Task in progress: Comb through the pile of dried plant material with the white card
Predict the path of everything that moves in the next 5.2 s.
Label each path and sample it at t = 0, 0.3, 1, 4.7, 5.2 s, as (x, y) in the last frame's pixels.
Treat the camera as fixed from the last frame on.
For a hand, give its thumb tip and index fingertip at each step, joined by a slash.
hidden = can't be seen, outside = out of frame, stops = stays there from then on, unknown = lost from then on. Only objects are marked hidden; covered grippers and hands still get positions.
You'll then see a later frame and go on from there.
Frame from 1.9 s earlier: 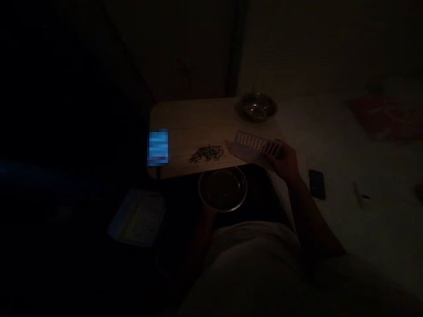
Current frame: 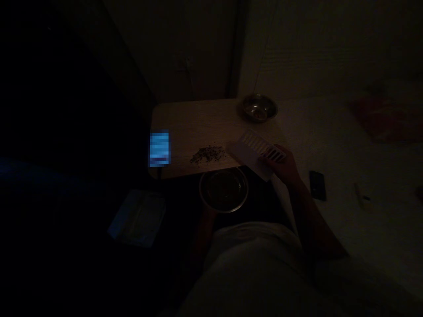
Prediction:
white slotted card: (255, 155) (256, 156) (255, 158) (233, 149) (203, 165)
round steel bowl: hidden (224, 189) (224, 190) (215, 188) (210, 191)
right hand: (260, 159)/(266, 157) (261, 160)/(267, 159) (258, 162)/(265, 161) (242, 150)/(245, 149) (211, 164)/(211, 158)

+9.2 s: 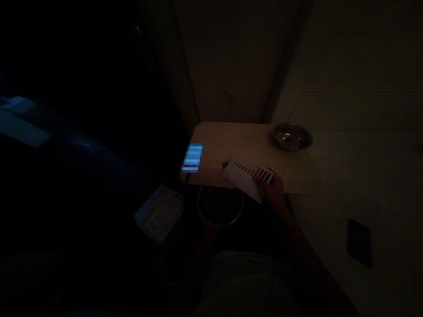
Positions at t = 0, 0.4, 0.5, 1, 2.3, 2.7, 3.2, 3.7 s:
white slotted card: (246, 179) (265, 172) (266, 175) (265, 178) (255, 179) (256, 181) (256, 182) (252, 182)
pile of dried plant material: (225, 165) (233, 171) (233, 171) (233, 171) (229, 168) stops
right hand: (255, 177)/(258, 176) (273, 173)/(277, 174) (274, 174)/(278, 175) (274, 176)/(276, 176) (264, 179)/(264, 179) (264, 181)/(265, 181) (265, 181)/(265, 181) (261, 182)/(261, 181)

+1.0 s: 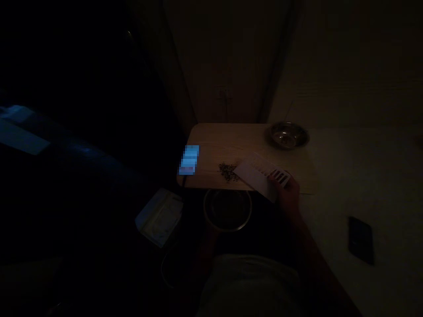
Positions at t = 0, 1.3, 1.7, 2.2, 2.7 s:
white slotted card: (261, 179) (251, 180) (252, 182) (253, 183) (249, 183)
right hand: (270, 177)/(272, 177) (260, 180)/(261, 180) (261, 182)/(262, 182) (261, 182)/(262, 181) (257, 183)/(258, 182)

